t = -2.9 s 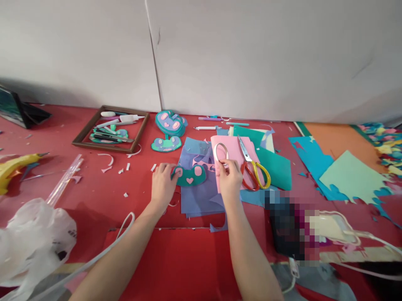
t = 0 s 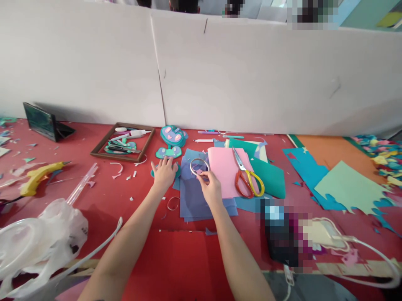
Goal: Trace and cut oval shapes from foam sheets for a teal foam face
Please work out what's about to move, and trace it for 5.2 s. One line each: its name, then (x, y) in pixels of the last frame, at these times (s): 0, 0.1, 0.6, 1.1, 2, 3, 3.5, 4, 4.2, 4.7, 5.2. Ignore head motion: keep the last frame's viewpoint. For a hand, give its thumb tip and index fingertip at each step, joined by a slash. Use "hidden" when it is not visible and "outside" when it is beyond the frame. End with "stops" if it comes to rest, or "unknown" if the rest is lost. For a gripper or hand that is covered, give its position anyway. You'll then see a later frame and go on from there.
small light teal decorated foam piece: (168, 152) (170, 153) (171, 152) (172, 137) stops
folded pink foam sheet: (226, 171) (226, 171) (226, 171) (226, 171) (226, 171) (241, 167) (238, 162) (240, 165) (250, 171) stops
red and yellow scissors: (247, 177) (247, 177) (247, 177) (247, 177) (247, 177) (256, 181) (267, 188) stops
purple foam sheet with cutouts: (195, 196) (195, 196) (195, 196) (195, 196) (195, 196) (195, 196) (195, 196) (195, 196) (195, 196) (195, 196) (214, 200)
left hand: (175, 165)/(175, 160) (168, 159)/(169, 155) (163, 155)/(156, 151) (159, 139)/(154, 133) (180, 172)/(188, 170) (224, 173)/(231, 170) unknown
right hand: (199, 176)/(199, 177) (199, 175)/(199, 177) (198, 174)/(199, 177) (199, 174)/(198, 176) (200, 176)/(194, 175) (240, 187)/(246, 177) (227, 187)/(219, 183) (221, 174)/(214, 164) (227, 168)/(231, 160) (233, 166)/(239, 162) (231, 167)/(238, 153)

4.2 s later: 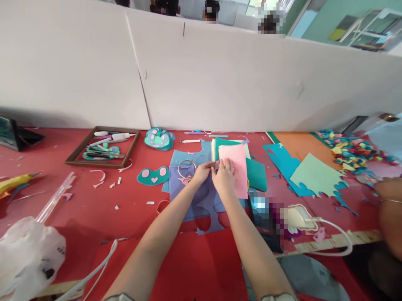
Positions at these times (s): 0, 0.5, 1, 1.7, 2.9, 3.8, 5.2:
teal green foam sheet: (254, 171) (254, 171) (254, 171) (254, 171) (260, 173) (221, 146) (215, 152)
folded cream foam sheet: (214, 150) (214, 150) (214, 150) (215, 157) (220, 151) (209, 154) (204, 155)
purple foam sheet with cutouts: (202, 201) (202, 201) (205, 203) (201, 199) (184, 223) stops
left hand: (211, 170)/(216, 165) (210, 171)/(215, 164) (209, 172)/(216, 165) (207, 174)/(212, 169) (226, 163)/(224, 163) (207, 162)/(208, 162) (199, 169)/(203, 172)
right hand: (214, 167)/(217, 160) (220, 165)/(225, 161) (218, 166)/(223, 153) (218, 176)/(221, 165) (229, 168)/(227, 163) (229, 166)/(221, 159) (215, 174)/(211, 167)

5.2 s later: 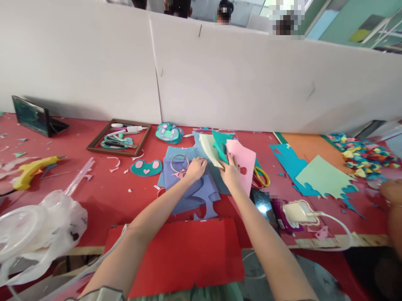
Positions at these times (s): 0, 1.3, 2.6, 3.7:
folded pink foam sheet: (242, 165) (248, 169) (273, 175) (281, 182)
teal green foam sheet: (221, 145) (225, 148) (234, 149) (235, 125)
folded cream foam sheet: (210, 150) (192, 163) (188, 170) (188, 170)
left hand: (205, 162)/(208, 165) (175, 168)/(175, 171) (187, 184)/(193, 176) (188, 184)/(193, 177)
right hand: (220, 167)/(217, 161) (217, 167)/(229, 155) (245, 151)/(240, 154) (240, 141)/(227, 133)

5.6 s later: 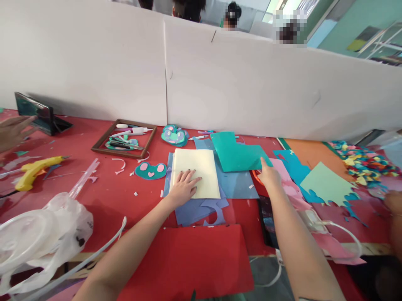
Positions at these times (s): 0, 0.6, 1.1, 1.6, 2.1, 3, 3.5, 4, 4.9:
folded pink foam sheet: hidden (302, 206) (256, 178) (241, 174) (235, 171) (240, 173) (245, 172) (206, 164) (200, 144)
red and yellow scissors: hidden (258, 172) (223, 178) (202, 176) (202, 176) (204, 198) (210, 201) stops
teal green foam sheet: hidden (239, 150) (210, 153) (191, 164) (187, 166) (192, 160) (196, 160) (193, 168) (184, 184)
left hand: (194, 187)/(199, 179) (194, 187)/(200, 179) (187, 169)/(192, 166) (176, 161)/(187, 164) (186, 175)/(184, 167) (189, 171)/(187, 161) (185, 169)/(182, 155) unknown

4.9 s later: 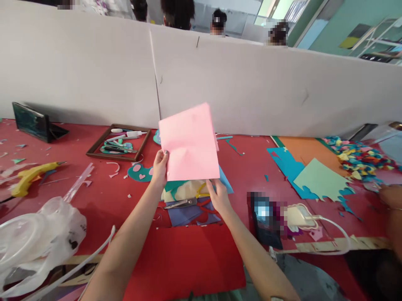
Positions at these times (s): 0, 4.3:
left hand: (170, 152)/(169, 154) (187, 173)/(191, 167)

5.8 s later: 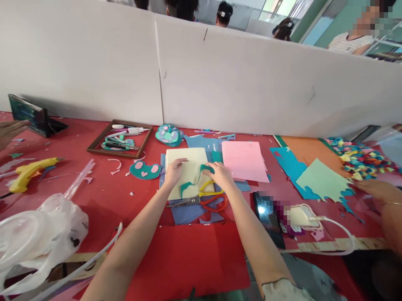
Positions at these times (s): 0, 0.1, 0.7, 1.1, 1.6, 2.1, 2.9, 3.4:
thin teal foam scrap: (198, 176) (199, 175) (203, 161) (196, 163) (195, 161) (193, 166) (234, 195) (270, 219)
left hand: (180, 166)/(188, 162) (182, 166)/(188, 162) (192, 166)/(192, 163) (194, 174)/(193, 160) (189, 163)/(189, 170) (189, 169)/(185, 176) (183, 159)/(186, 165) (189, 167)/(190, 170)
right hand: (207, 170)/(205, 166) (210, 165)/(208, 165) (211, 158)/(211, 161) (198, 166)/(202, 170) (198, 164)/(202, 168) (195, 167)/(198, 170) (219, 169)/(217, 176) (199, 174)/(197, 177)

